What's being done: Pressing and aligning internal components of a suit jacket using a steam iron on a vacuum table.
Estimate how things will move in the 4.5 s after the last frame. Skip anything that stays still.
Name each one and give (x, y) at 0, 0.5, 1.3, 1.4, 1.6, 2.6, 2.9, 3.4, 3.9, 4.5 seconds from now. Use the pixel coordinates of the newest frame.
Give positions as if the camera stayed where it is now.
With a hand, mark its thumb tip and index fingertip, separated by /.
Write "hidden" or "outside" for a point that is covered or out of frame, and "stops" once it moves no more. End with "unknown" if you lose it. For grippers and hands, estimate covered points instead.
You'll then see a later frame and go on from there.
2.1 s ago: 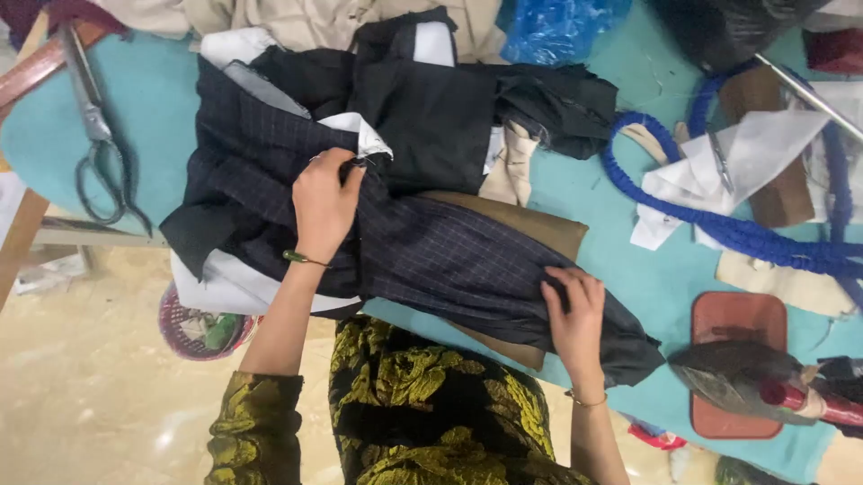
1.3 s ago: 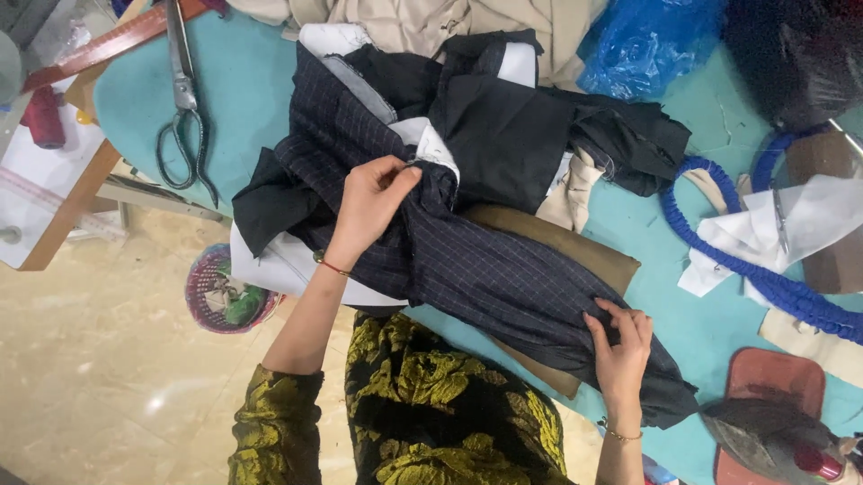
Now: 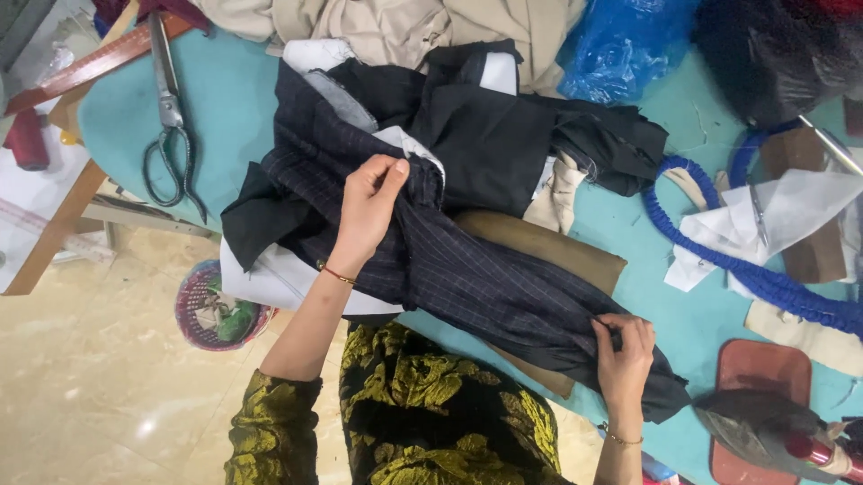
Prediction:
navy checked suit jacket: (413, 226) (418, 216) (418, 220) (414, 223) (413, 222) (423, 201) (434, 205) (437, 211) (443, 209) (450, 209)
left hand: (404, 164)/(405, 182) (392, 145)/(399, 161) (402, 179)/(406, 179) (396, 177)/(399, 178) (393, 178)/(398, 173) (506, 311)/(534, 272) (476, 307)/(503, 272) (531, 310)/(524, 300) (570, 355)/(596, 334) (572, 356)/(589, 336)
right hand: (598, 321)/(602, 323) (607, 317)/(612, 319) (504, 256)/(507, 237) (481, 253)/(486, 231) (486, 234)/(494, 234) (661, 319)/(653, 316) (642, 333)/(642, 327) (648, 329)/(630, 327) (632, 332)/(626, 336) (622, 362)/(619, 342)

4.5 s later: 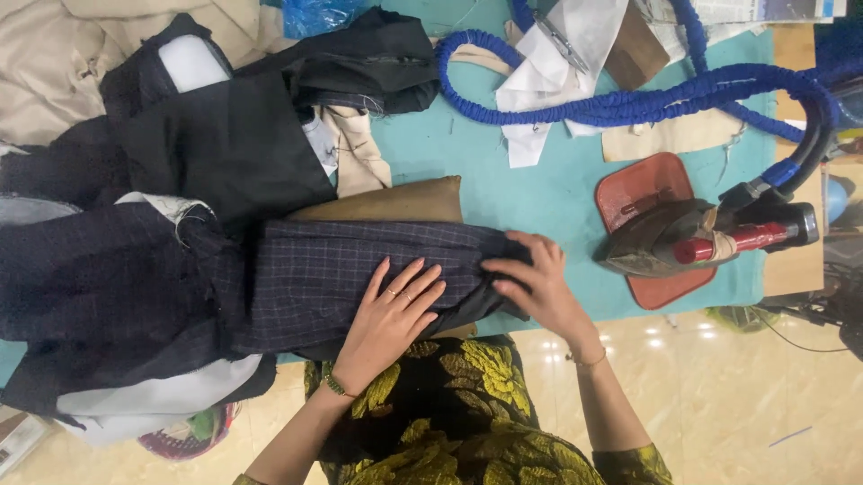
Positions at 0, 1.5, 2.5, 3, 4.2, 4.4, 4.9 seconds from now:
navy checked suit jacket: (227, 256) (219, 261) (236, 279) (240, 273) (237, 272) (238, 271) (240, 279)
left hand: (440, 313)/(446, 284) (395, 300)/(381, 259) (398, 327)/(366, 279) (410, 267)/(387, 266) (392, 294)/(396, 282) (441, 292)/(449, 276) (426, 304)/(453, 282)
right hand: (494, 285)/(484, 266) (478, 254)/(498, 259) (341, 231)/(359, 224) (341, 235)/(359, 220) (475, 284)/(457, 263) (465, 259)/(455, 250) (455, 225)/(463, 224)

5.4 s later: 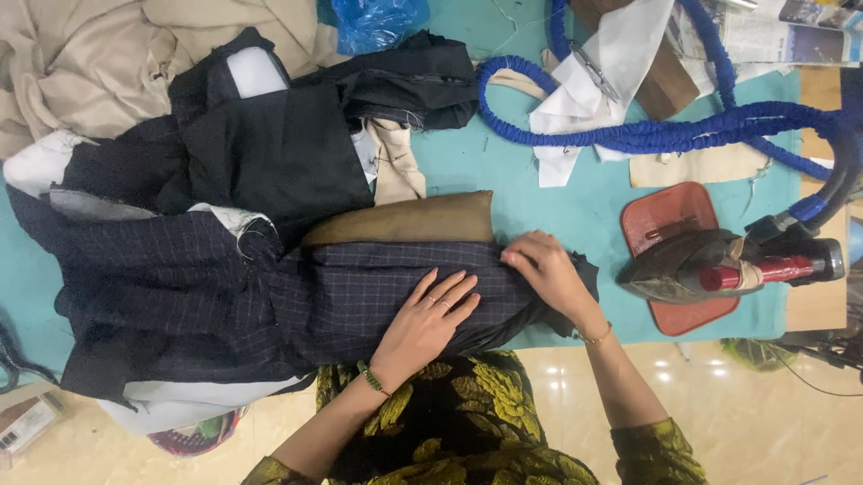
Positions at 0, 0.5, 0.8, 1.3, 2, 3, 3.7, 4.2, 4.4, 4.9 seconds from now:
left hand: (455, 315)/(477, 298) (453, 315)/(479, 298) (451, 314)/(480, 298) (453, 317)/(480, 297) (453, 307)/(464, 273) (457, 304)/(466, 273) (462, 306)/(470, 277) (476, 272)/(461, 259) (469, 280)/(442, 263) (443, 277)/(422, 244)
right hand: (500, 256)/(504, 258) (537, 272)/(542, 274) (590, 265)/(581, 257) (504, 279)/(502, 267) (492, 284)/(493, 274) (487, 264)/(478, 270) (516, 291)/(518, 291) (485, 254)/(503, 243) (498, 272)/(516, 263) (491, 268)/(512, 244)

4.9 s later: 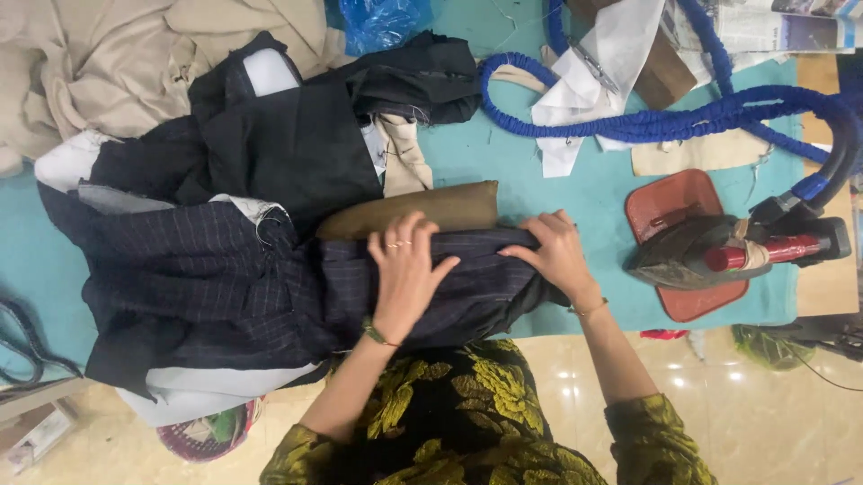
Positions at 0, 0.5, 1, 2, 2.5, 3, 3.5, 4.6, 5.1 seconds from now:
steam iron with red handle: (717, 251) (717, 251) (717, 251) (725, 259) (600, 260) (557, 265) (543, 267) (465, 278) (419, 278)
left hand: (454, 264)/(433, 231) (474, 281)/(482, 270) (494, 309)/(486, 264) (508, 308)/(487, 270) (511, 308)/(486, 268) (450, 295)/(431, 263) (300, 253)/(301, 253) (249, 277)/(235, 268) (238, 277)/(236, 268)
right hand: (500, 255)/(520, 231) (507, 273)/(494, 260) (507, 292)/(511, 263) (719, 278)/(711, 227) (591, 272)/(579, 234) (545, 280)/(537, 244) (528, 275)/(528, 233) (448, 288)/(457, 247) (390, 295)/(394, 247)

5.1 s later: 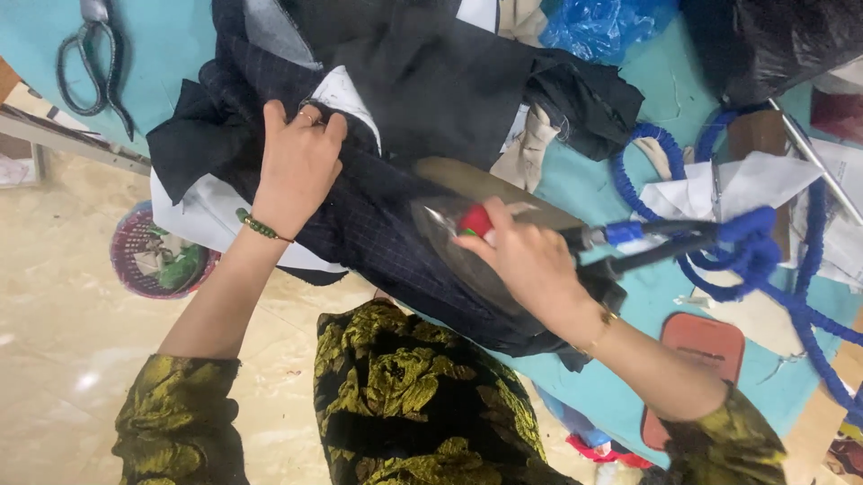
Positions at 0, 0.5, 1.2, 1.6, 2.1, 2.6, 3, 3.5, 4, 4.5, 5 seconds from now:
steam iron with red handle: (499, 253) (537, 278) (557, 301) (507, 263) (563, 306) (473, 226) (581, 311) (636, 374) (480, 232) (565, 305) (481, 233)
left hand: (325, 149)/(333, 139) (36, 77)/(105, 70) (130, 193)/(165, 192) (145, 244)/(174, 238) (155, 234)/(191, 230) (239, 197)/(274, 199) (230, 227)/(263, 231) (241, 228)/(272, 230) (219, 257)/(253, 256) (209, 267)/(240, 269) (261, 222)/(291, 227)
right hand: (458, 252)/(486, 215) (513, 276)/(543, 247) (537, 305)/(565, 273) (469, 255)/(497, 231) (539, 302)/(568, 274) (424, 209)/(457, 184) (566, 303)/(588, 282) (627, 368)/(650, 336) (427, 214)/(456, 187) (540, 294)/(571, 274) (431, 221)/(462, 195)

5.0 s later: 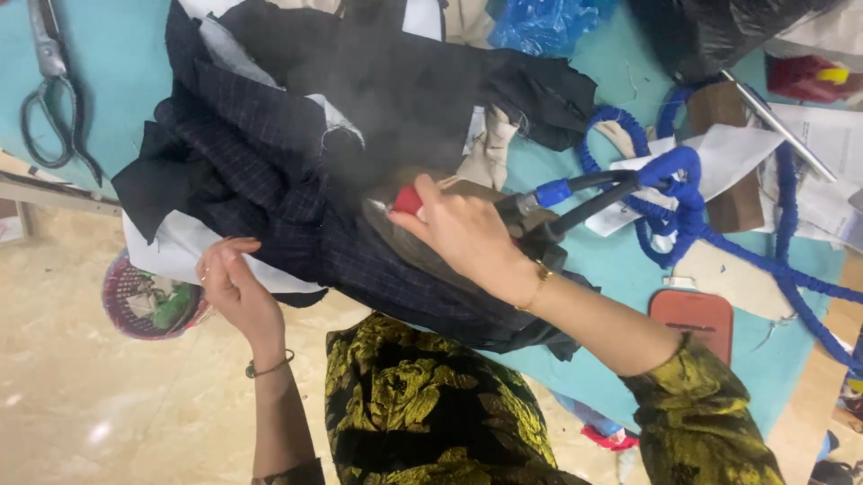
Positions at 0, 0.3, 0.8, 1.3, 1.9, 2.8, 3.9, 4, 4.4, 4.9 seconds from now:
navy checked suit jacket: (330, 186) (330, 186) (330, 186) (319, 194) (253, 197) (381, 191) stops
steam iron with red handle: (445, 232) (537, 289) (711, 396) (708, 379) stops
left hand: (226, 247)/(259, 248) (246, 238)/(274, 240) (404, 156)/(396, 145) (328, 157)/(318, 147) (88, 167)/(80, 211) (456, 110)/(440, 120) (458, 238)/(457, 202) (466, 247)/(463, 210) (456, 244)/(454, 217) (464, 253)/(469, 221)
right hand: (393, 226)/(421, 197) (503, 290)/(524, 257) (734, 355)/(731, 376) (568, 275)/(571, 253) (498, 356)/(503, 352) (591, 349)/(599, 348) (512, 333)/(525, 288) (503, 321)/(515, 274) (491, 223)/(501, 217) (503, 283)/(499, 242)

